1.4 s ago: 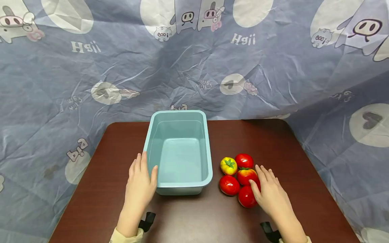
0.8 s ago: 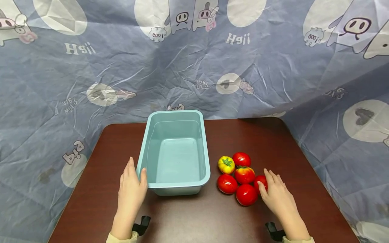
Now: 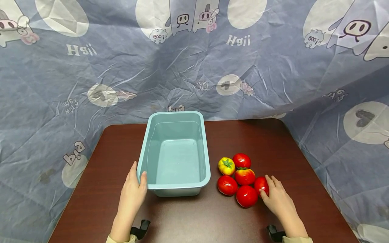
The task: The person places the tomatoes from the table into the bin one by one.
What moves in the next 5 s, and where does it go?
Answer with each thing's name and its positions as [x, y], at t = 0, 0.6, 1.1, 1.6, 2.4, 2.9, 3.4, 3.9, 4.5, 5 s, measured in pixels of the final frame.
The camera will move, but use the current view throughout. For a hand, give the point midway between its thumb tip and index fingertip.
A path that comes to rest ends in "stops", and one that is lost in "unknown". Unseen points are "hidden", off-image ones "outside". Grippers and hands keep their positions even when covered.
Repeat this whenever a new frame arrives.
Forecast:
light blue plastic bin: [175, 153] [175, 153] [175, 153] [177, 155] [184, 159] [186, 160] stops
red tomato with yellow top: [262, 186] [262, 186] [261, 186] [262, 186] [265, 184] [264, 176] [258, 169] [251, 162] [239, 158] [224, 156]
left hand: [143, 168] [144, 167] [144, 169] [145, 171] [153, 175] stops
right hand: [268, 185] [267, 185] [266, 185] [267, 185] [269, 182] [269, 174] [262, 166] [255, 161] [242, 156] [227, 154]

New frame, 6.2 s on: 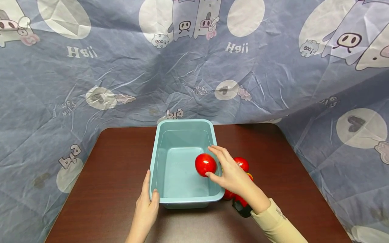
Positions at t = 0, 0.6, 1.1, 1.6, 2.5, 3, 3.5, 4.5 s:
red tomato with yellow top: [205, 165] [202, 183] stops
red tomato with yellow top: [241, 201] [241, 201] [241, 201] [241, 201] [245, 201] [245, 202] [244, 203] [244, 187]
right hand: [212, 161] [227, 162] [242, 168] [251, 187] [250, 203] [247, 203] [245, 204] [246, 187]

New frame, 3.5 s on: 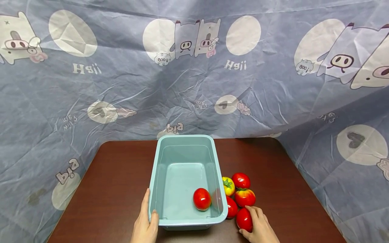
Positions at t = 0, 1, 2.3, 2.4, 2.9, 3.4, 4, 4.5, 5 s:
red tomato with yellow top: [245, 220] [245, 203] [231, 172] [231, 171] [231, 169] [221, 166] [209, 169] [204, 171] [168, 183]
right hand: [247, 220] [247, 202] [233, 171] [234, 170] [233, 169] [224, 164] [213, 165] [208, 165] [214, 168]

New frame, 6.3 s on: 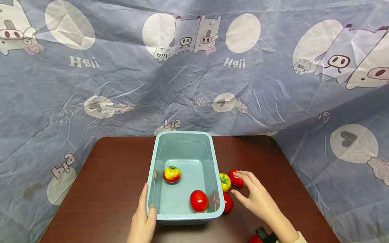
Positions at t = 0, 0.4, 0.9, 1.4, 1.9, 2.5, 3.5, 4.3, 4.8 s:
red tomato with yellow top: [257, 240] [257, 240] [257, 240] [257, 240] [260, 239] [259, 236] [244, 191] [226, 173] [216, 170]
right hand: [238, 183] [244, 195] [251, 217] [252, 231] [257, 235] [257, 235] [242, 189] [222, 170] [213, 167]

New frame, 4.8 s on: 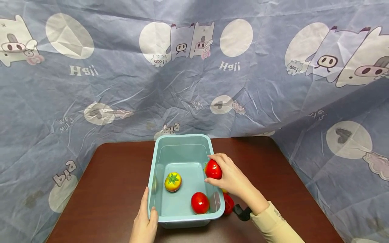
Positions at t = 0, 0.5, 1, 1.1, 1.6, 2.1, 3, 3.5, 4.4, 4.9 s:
red tomato with yellow top: [213, 170] [208, 169] [186, 166] stops
red tomato with yellow top: [229, 205] [229, 205] [229, 205] [229, 205] [229, 205] [229, 205] [230, 205] [228, 208] [229, 207] [235, 188]
right hand: [211, 168] [206, 168] [207, 168] [208, 168] [224, 169] [231, 190] [228, 204] [225, 209] [229, 207] [238, 188]

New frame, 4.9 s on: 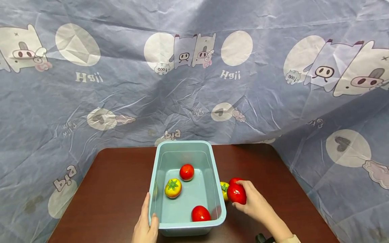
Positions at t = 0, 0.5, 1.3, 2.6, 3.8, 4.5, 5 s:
red tomato with yellow top: [236, 194] [230, 178] [210, 167] [190, 207] stops
right hand: [239, 194] [234, 178] [217, 167] [214, 172] [231, 187] [225, 190] [224, 192]

